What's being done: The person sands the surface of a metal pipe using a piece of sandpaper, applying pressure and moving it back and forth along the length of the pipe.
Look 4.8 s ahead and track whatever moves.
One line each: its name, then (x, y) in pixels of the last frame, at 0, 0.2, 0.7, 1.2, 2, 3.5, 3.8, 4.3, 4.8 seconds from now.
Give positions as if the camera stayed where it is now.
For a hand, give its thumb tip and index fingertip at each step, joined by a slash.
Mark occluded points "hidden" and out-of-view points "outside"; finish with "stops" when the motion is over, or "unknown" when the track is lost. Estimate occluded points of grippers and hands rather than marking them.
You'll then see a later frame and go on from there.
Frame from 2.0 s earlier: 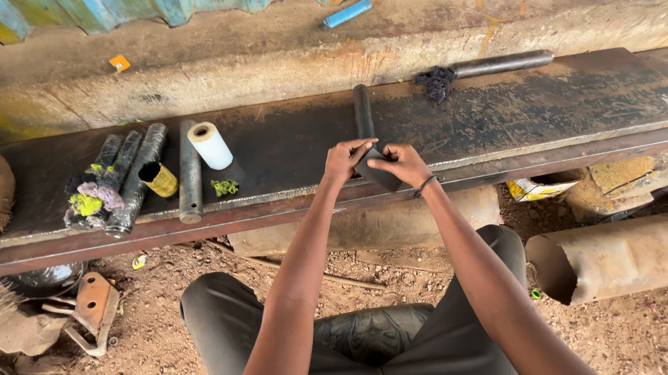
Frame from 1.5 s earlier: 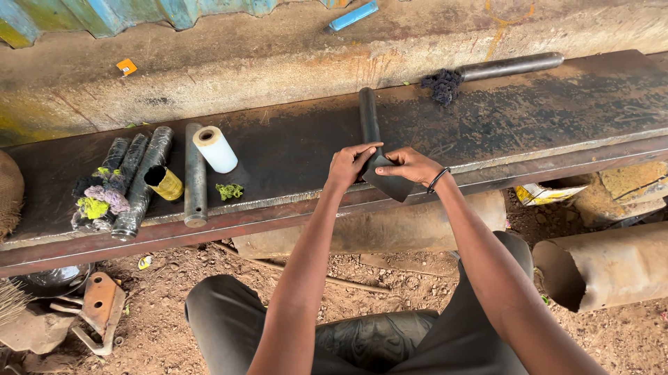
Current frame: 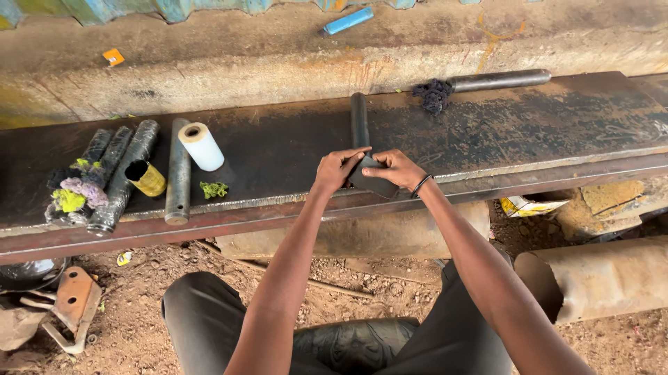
right hand: (366, 174)/(373, 176) (365, 171)/(384, 172) (368, 174)/(376, 178) (373, 173)/(378, 173) (373, 173)/(399, 171) (359, 173)/(378, 165) (371, 173)/(373, 160) (371, 180)/(377, 174) (364, 172)/(377, 176)

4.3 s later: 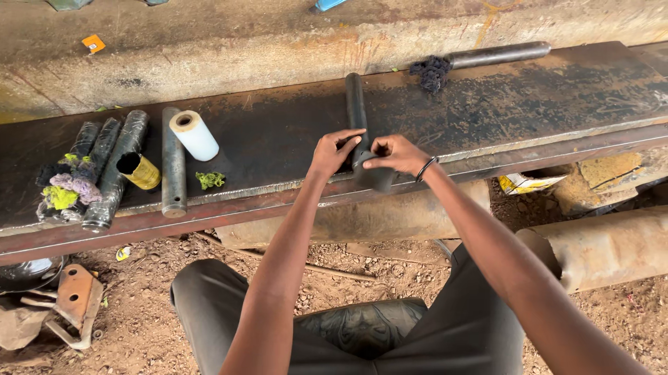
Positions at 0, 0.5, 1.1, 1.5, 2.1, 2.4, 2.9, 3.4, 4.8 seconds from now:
dark sandpaper piece: (375, 172) (369, 165) (361, 167) (378, 168) (376, 168) (376, 171) (376, 176) stops

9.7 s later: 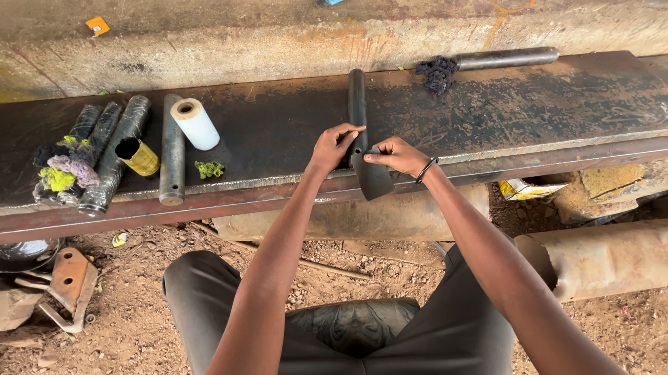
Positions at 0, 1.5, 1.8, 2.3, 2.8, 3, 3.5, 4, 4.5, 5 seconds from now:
right hand: (365, 158)/(380, 166) (360, 152)/(381, 161) (354, 154)/(382, 159) (359, 153)/(372, 163) (350, 159)/(382, 160) (353, 157)/(380, 162) (349, 157)/(382, 157) (359, 152)/(380, 163) (356, 157)/(387, 162) (353, 154)/(384, 162)

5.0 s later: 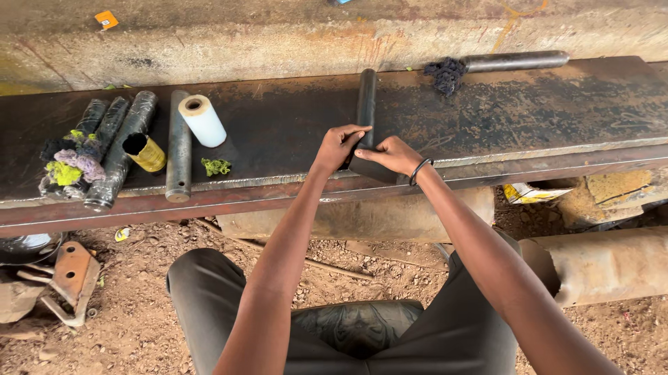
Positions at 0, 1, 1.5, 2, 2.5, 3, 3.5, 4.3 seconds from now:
right hand: (359, 156)/(389, 164) (359, 153)/(391, 161) (367, 156)/(371, 163) (356, 157)/(387, 163) (360, 155)/(388, 164) (361, 151)/(378, 163) (360, 158)/(383, 167) (362, 166)/(380, 169)

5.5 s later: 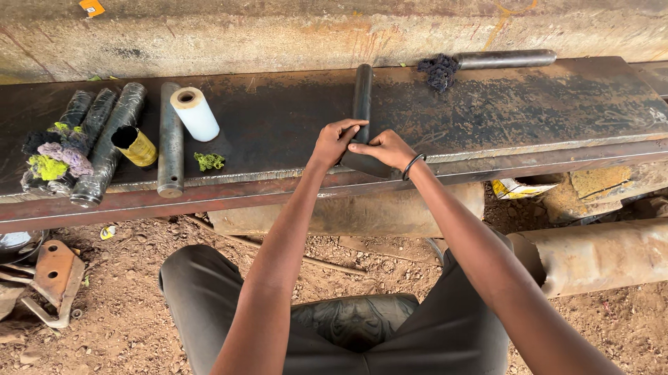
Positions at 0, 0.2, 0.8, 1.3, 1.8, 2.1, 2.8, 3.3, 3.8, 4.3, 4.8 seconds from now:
right hand: (354, 150)/(384, 159) (360, 148)/(381, 159) (357, 146)/(387, 154) (364, 147)/(370, 156) (351, 147)/(381, 157) (355, 146)/(378, 157) (350, 148)/(375, 160) (353, 148)/(364, 160) (351, 148)/(375, 158) stops

